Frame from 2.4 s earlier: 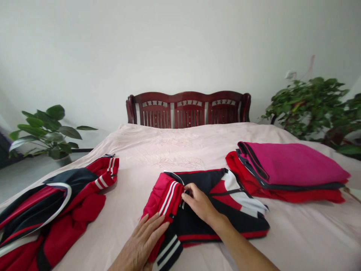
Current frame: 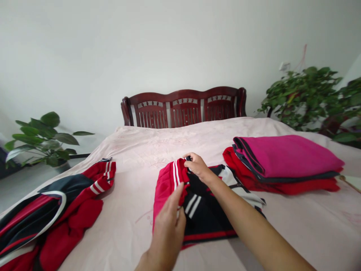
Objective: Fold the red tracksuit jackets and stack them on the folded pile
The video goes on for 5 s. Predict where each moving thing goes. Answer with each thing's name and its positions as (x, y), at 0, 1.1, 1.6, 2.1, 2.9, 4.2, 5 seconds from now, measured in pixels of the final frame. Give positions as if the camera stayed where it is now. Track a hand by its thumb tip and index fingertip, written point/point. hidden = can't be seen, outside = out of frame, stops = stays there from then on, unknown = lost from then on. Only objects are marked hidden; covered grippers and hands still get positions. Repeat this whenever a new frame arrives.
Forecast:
red and navy tracksuit jacket: (202, 205) (205, 207) (203, 208) (163, 213) (166, 214) stops
left hand: (177, 208)/(180, 186) (168, 197)/(167, 181) (170, 197)/(169, 193) (128, 203)/(126, 198) (152, 210)/(153, 195) stops
right hand: (186, 165)/(183, 158) (206, 184)/(204, 178) (207, 191)/(203, 182) (204, 193)/(197, 191) (204, 195)/(197, 194) stops

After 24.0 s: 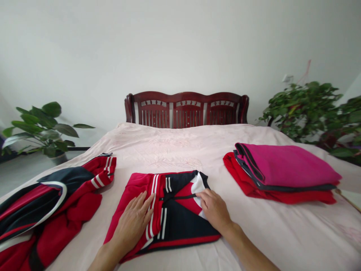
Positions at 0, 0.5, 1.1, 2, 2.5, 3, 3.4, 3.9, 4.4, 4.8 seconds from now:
red and navy tracksuit jacket: (165, 213) (166, 213) (166, 213) (164, 213) (179, 209) (198, 203) (197, 203) (195, 201) (189, 208) (227, 209)
left hand: (151, 209)/(154, 194) (151, 209)/(155, 194) (151, 209)/(154, 194) (125, 196)/(122, 189) (147, 190)/(148, 179) (209, 208)/(207, 191) (207, 215)/(208, 198) (172, 231)/(174, 208) (152, 221)/(153, 205) (152, 221)/(152, 207)
right hand: (204, 198)/(195, 196) (197, 202)/(189, 190) (187, 212)/(177, 204) (150, 224)/(149, 202) (172, 192)/(164, 186) (215, 185)/(206, 186) (204, 187)/(205, 178) (205, 189)/(207, 179) (200, 193)/(198, 195) (236, 185)/(233, 178)

